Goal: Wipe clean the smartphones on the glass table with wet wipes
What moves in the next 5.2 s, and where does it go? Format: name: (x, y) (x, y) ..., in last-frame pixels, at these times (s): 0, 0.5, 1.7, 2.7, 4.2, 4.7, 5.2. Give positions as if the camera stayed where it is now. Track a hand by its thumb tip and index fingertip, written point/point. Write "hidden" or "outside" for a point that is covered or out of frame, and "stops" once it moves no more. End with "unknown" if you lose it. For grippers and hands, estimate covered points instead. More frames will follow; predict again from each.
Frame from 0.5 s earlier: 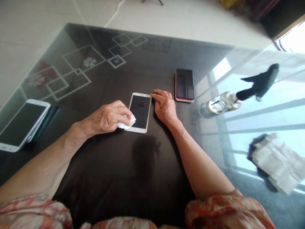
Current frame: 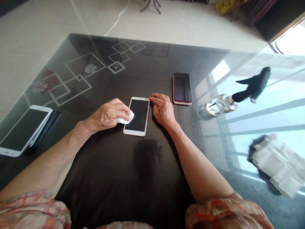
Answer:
crumpled white wet wipe: (126, 118) (127, 118) (133, 100) (134, 116) (140, 112) (141, 110) (141, 113)
left hand: (120, 113)/(129, 120) (119, 114)/(129, 120) (128, 97)/(136, 103) (134, 112)/(138, 118) (138, 108)/(145, 113) stops

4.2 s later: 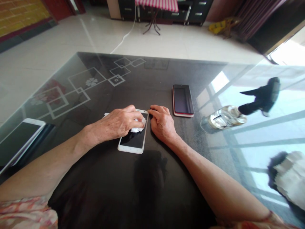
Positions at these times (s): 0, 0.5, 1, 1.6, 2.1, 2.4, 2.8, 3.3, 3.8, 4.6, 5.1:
crumpled white wet wipe: (137, 125) (139, 123) (138, 127) (133, 145) (136, 125) (135, 141) (135, 144) (137, 148) (121, 148) (132, 150) (122, 150)
left hand: (135, 122)/(142, 127) (136, 121)/(145, 125) (136, 123)/(145, 127) (129, 144)/(140, 147) (134, 124)/(143, 126) (134, 137)/(143, 140) (131, 142)/(140, 145) (135, 147)/(144, 150) (116, 146)/(128, 150) (129, 148)/(140, 152) (117, 148)/(128, 151)

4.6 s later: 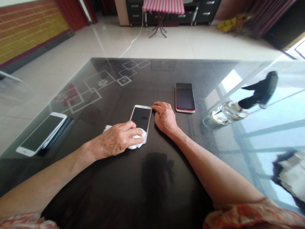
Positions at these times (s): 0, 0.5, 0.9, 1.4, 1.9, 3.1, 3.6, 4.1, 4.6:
crumpled white wet wipe: (137, 139) (128, 139) (128, 128) (134, 112) (130, 126) (134, 115) (144, 112) (138, 114) (145, 114)
left hand: (134, 137)/(143, 141) (124, 137)/(133, 141) (123, 126)/(134, 130) (131, 109)/(138, 114) (126, 124)/(135, 128) (133, 113)/(140, 116) (142, 110)/(149, 113) (136, 112)/(142, 115) (143, 113)/(148, 115)

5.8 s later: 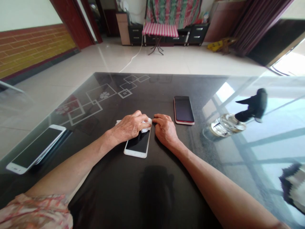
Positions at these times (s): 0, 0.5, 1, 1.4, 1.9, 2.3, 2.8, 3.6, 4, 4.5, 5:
crumpled white wet wipe: (146, 126) (145, 132) (140, 141) (144, 132) (144, 136) (139, 150) (144, 139) (139, 152) (137, 153) (127, 152) (133, 153)
left hand: (143, 124)/(149, 127) (143, 130)/(147, 134) (139, 139)/(139, 145) (141, 129)/(147, 133) (142, 133)/(146, 139) (133, 148)/(141, 153) (144, 137)/(147, 141) (135, 148)/(145, 153) (132, 149)/(142, 156) (126, 148)/(131, 157) (131, 150)/(137, 159)

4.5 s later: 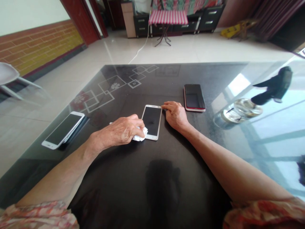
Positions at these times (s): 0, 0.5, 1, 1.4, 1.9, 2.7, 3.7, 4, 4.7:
crumpled white wet wipe: (140, 134) (146, 136) (150, 135) (142, 131) (142, 130) (143, 127) (149, 110) (151, 113) (155, 112)
left hand: (139, 131)/(143, 139) (144, 133)/(149, 141) (149, 132)/(155, 140) (140, 127)/(143, 137) (138, 127)/(143, 137) (140, 123)/(147, 130) (148, 107)/(153, 113) (150, 111)/(154, 117) (152, 110)/(159, 114)

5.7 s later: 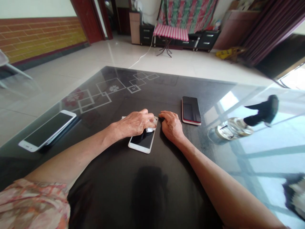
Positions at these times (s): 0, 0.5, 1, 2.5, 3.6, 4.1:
crumpled white wet wipe: (151, 127) (150, 127) (149, 129) (142, 135) (147, 128) (141, 146)
left hand: (148, 125)/(153, 130) (149, 125)/(153, 130) (146, 126)/(150, 134) (140, 132)/(151, 137) (144, 125)/(152, 131) (140, 143)/(148, 147)

